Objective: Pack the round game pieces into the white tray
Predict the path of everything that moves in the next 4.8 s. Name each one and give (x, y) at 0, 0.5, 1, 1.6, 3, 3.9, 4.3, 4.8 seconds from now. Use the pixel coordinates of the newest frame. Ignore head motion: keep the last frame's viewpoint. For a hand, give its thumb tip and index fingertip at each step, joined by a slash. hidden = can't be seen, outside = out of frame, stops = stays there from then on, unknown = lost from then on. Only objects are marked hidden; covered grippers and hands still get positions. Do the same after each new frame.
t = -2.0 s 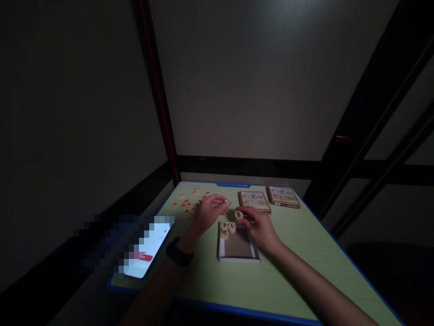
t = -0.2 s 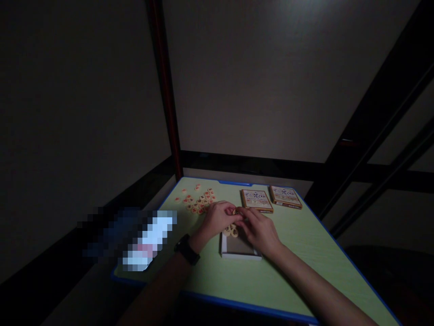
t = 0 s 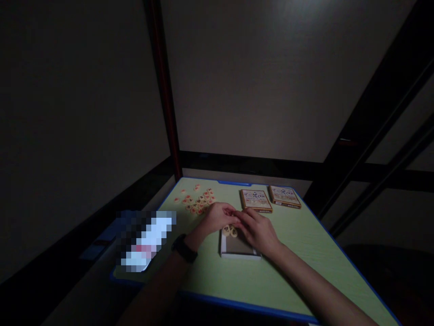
round wooden game piece: (235, 215) (237, 225) (234, 232) stops
left hand: (241, 222)/(238, 216) (239, 224)/(238, 212) (225, 205)/(226, 207) (213, 200)/(218, 198) (217, 204)/(216, 211) (205, 196)/(205, 204) (177, 194)/(181, 194) (181, 193)/(185, 196)
right hand: (237, 222)/(231, 213) (236, 231)/(233, 227) (237, 237)/(228, 229) (235, 236)/(228, 225) (207, 190)/(202, 191) (206, 192)/(203, 190) (207, 195)/(204, 195) (204, 201)/(200, 201)

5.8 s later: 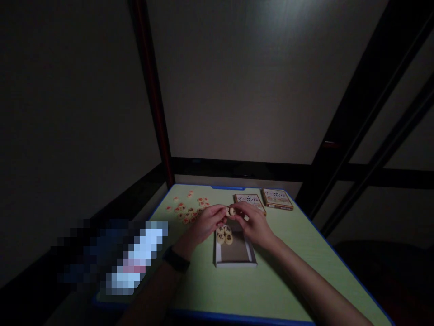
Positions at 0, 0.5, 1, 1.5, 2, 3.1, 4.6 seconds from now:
round wooden game piece: (231, 211) (230, 214) (230, 217) (229, 221) (221, 247) stops
left hand: (229, 211)/(229, 214) (227, 216)/(227, 215) (228, 220)/(228, 212) (226, 219)/(229, 213) (213, 197)/(218, 206) (220, 206)/(223, 219) (183, 210)/(187, 212)
right hand: (232, 215)/(228, 208) (228, 218)/(224, 210) (226, 220)/(224, 214) (229, 225)/(226, 219) (225, 250)/(217, 250) (230, 251)/(220, 252) (238, 213)/(233, 214)

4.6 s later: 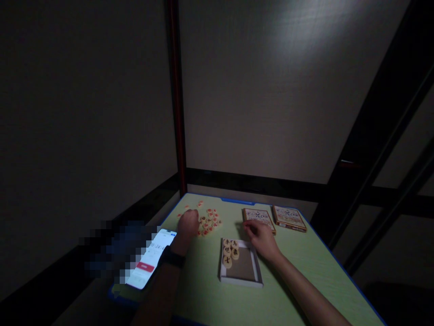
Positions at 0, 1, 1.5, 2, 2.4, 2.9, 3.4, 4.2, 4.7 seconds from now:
left hand: (193, 218)/(196, 221) (204, 219)/(209, 218) (208, 224)/(213, 219) (221, 221)/(218, 218) (224, 217)/(219, 216) (218, 226)/(220, 221) (223, 228)/(225, 220) (231, 222)/(232, 221) (221, 223)/(223, 222)

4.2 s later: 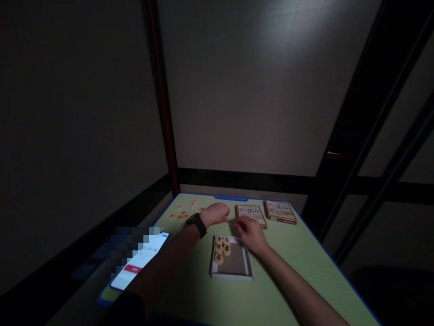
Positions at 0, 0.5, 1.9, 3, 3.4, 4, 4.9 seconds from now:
left hand: (224, 219)/(225, 218) (214, 221)/(217, 219) (231, 263)/(230, 259) (229, 261)/(228, 262) (196, 222)/(200, 221) (178, 227)/(183, 227) (188, 223)/(190, 224)

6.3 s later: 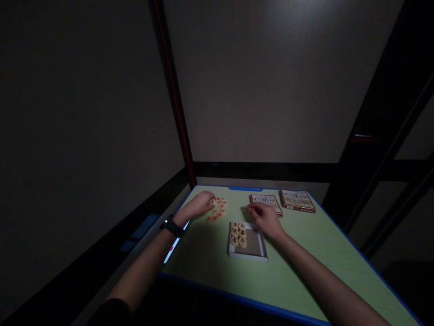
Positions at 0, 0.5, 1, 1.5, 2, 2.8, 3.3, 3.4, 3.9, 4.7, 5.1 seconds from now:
round wooden game piece: (212, 201) (248, 206) (253, 206) (252, 209) hidden hidden hidden hidden hidden hidden hidden
round wooden game piece: hidden hidden (240, 204) (246, 210) (247, 210) (247, 212) (245, 208) (246, 209) (246, 205) (248, 208) (246, 216)
left hand: (213, 205)/(215, 205) (248, 207)/(252, 203) (240, 206)/(242, 199) (246, 212)/(249, 208) (250, 213)/(250, 210) (248, 215)/(250, 212) (243, 211)/(248, 207) (242, 213)/(249, 207) (243, 209)/(247, 202) (237, 217)/(246, 196) (228, 208)/(236, 200)
right hand: (250, 209)/(246, 208) (251, 202)/(250, 199) (251, 202)/(253, 204) (250, 206)/(248, 204) (248, 207)/(249, 207) (245, 211)/(246, 206) (244, 209)/(245, 205) (245, 212)/(244, 205) (247, 206)/(247, 200) (245, 210)/(244, 202) (237, 244)/(232, 241)

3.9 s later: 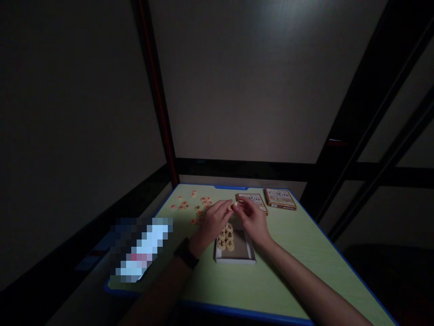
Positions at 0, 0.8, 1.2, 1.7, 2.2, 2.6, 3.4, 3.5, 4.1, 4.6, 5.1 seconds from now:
round wooden game piece: (234, 206) (235, 208) (234, 218) (232, 230) (229, 243) (221, 252) stops
round wooden game piece: (185, 205) (185, 205) (185, 205) (185, 205) (185, 205) (185, 205) hidden hidden hidden (226, 208) (241, 245)
left hand: (231, 210)/(235, 202) (225, 219)/(235, 196) (214, 208)/(223, 200) (218, 209)/(225, 203) (218, 209)/(224, 208) (218, 209)/(224, 209) (199, 202)/(204, 199) (188, 203)/(191, 200) (188, 207)/(186, 205) (224, 211)/(227, 205) (224, 214)/(229, 212)
right hand: (235, 207)/(234, 200) (233, 211)/(232, 202) (224, 248)/(219, 245) (224, 256)/(218, 249) (227, 251)/(225, 244) (217, 262)/(220, 251) (225, 261)/(220, 242) (231, 251)/(226, 235) (248, 221)/(244, 225) (246, 213)/(243, 214) (238, 242)/(243, 239)

